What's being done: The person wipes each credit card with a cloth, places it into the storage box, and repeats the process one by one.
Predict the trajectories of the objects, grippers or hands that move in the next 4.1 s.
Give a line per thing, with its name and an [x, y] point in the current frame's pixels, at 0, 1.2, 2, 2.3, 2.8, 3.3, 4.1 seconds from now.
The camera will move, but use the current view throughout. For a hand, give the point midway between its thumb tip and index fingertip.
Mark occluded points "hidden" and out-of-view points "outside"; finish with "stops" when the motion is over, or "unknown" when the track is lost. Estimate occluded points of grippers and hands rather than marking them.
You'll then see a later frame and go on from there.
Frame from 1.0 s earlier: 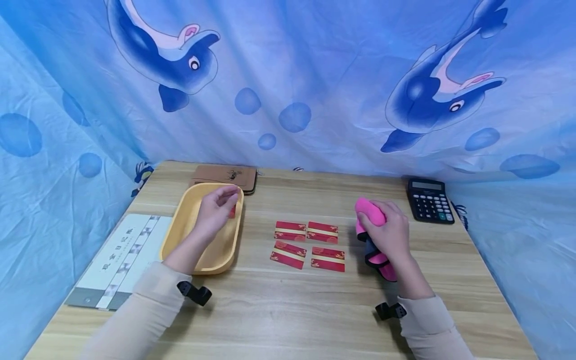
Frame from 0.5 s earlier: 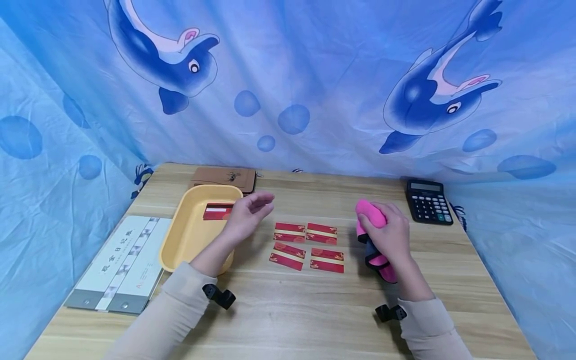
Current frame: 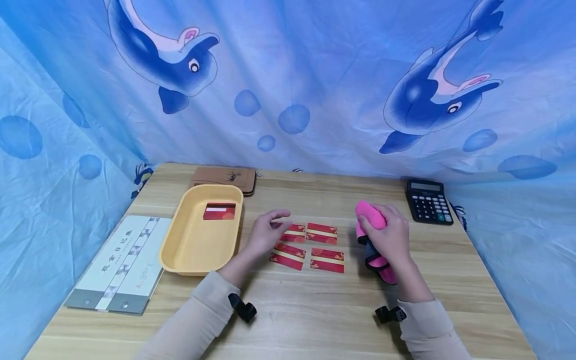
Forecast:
pink cloth with black trim: [372, 234] [370, 237] [369, 235] [370, 234] [359, 226] [345, 219] [348, 219]
red card with gold stripe: [292, 234] [291, 234] [288, 231] [295, 221] [309, 202] [317, 201] [321, 203]
left hand: [285, 219] [280, 235] [278, 228] [282, 219] [290, 200] [303, 198] [306, 202]
right hand: [362, 211] [361, 214] [359, 212] [359, 210] [345, 203] [332, 195] [335, 194]

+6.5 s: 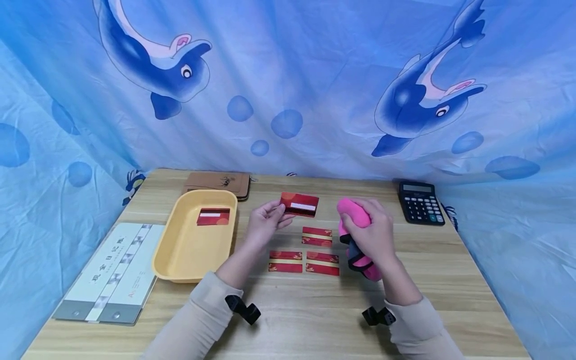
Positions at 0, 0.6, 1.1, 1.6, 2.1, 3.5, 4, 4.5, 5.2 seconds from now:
pink cloth with black trim: [356, 231] [335, 221] [314, 222] [333, 218] [314, 223] [351, 226] stops
red card with gold stripe: [299, 204] [310, 205] [311, 206] [312, 206] hidden [258, 195] [222, 191] [212, 205] [214, 216]
left hand: [280, 205] [296, 212] [300, 214] [299, 213] [302, 217] [239, 195] [202, 194] [191, 204] [189, 208]
right hand: [342, 208] [323, 203] [302, 208] [321, 200] [301, 210] [340, 206] stops

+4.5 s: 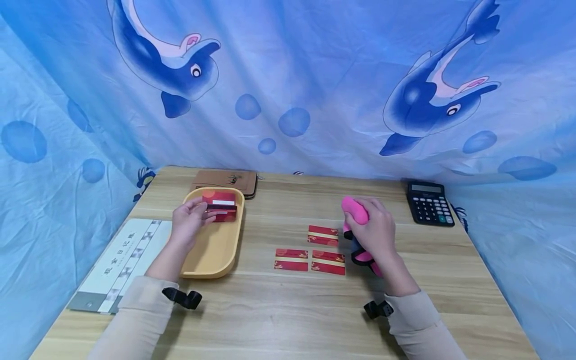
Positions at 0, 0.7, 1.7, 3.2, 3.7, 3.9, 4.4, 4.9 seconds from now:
red card with gold stripe: [220, 203] [222, 214] stops
red card with gold stripe: [323, 236] [323, 236] [323, 236] [322, 235] [320, 235] [317, 231] [309, 218] [323, 202]
left hand: [199, 201] [197, 205] [272, 209] [312, 228] [311, 233] [308, 228] [296, 216] [302, 201]

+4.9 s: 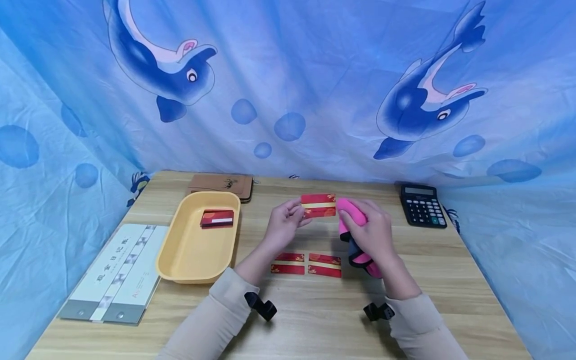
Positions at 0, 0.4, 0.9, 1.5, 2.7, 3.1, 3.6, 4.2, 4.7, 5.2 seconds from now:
pink cloth with black trim: [353, 229] [347, 227] [323, 230] [353, 226] [349, 231] [354, 230] [359, 230] stops
red card with gold stripe: [319, 205] [323, 209] [328, 205] [323, 212] [316, 207] [295, 206] [266, 199] [226, 198] [217, 212] [219, 218]
left hand: [299, 204] [309, 210] [310, 211] [303, 211] [294, 208] [271, 206] [242, 201] [201, 199] [192, 213] [193, 212]
right hand: [340, 206] [334, 204] [311, 217] [341, 207] [332, 215] [343, 214] [349, 213] stops

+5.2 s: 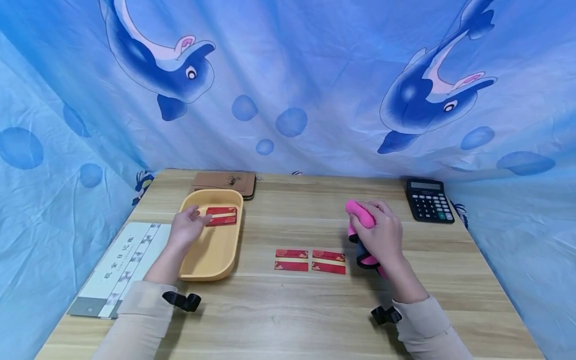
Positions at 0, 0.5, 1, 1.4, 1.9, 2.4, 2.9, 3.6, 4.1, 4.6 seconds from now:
pink cloth with black trim: [362, 228] [363, 229] [369, 232] [370, 236] [374, 241] [374, 244] [373, 245] [372, 243] [371, 243] [372, 236]
red card with gold stripe: [292, 260] [292, 260] [292, 260] [292, 260] [292, 260] [291, 261] [291, 259] [290, 256] [286, 250] [294, 228]
left hand: [196, 210] [216, 203] [251, 210] [274, 231] [285, 247] [286, 258] [285, 257] [280, 257] [276, 247] [279, 226]
right hand: [351, 209] [352, 210] [358, 211] [360, 214] [365, 216] [364, 222] [361, 222] [361, 220] [359, 220] [361, 211]

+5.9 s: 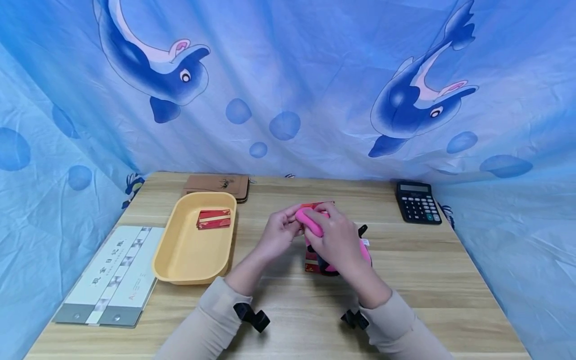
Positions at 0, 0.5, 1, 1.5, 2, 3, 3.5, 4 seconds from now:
pink cloth with black trim: [320, 233] [341, 236] [344, 223] [318, 233] [341, 234] [349, 228] stops
red card with gold stripe: [318, 209] [310, 209] [313, 217] [315, 210] [305, 210] [298, 211] [296, 205] [294, 207]
left hand: [300, 214] [291, 210] [296, 217] [296, 215] [285, 212] [277, 207] stops
right hand: [300, 220] [320, 223] [325, 207] [296, 226] [321, 221] [339, 212] [340, 211] [335, 211]

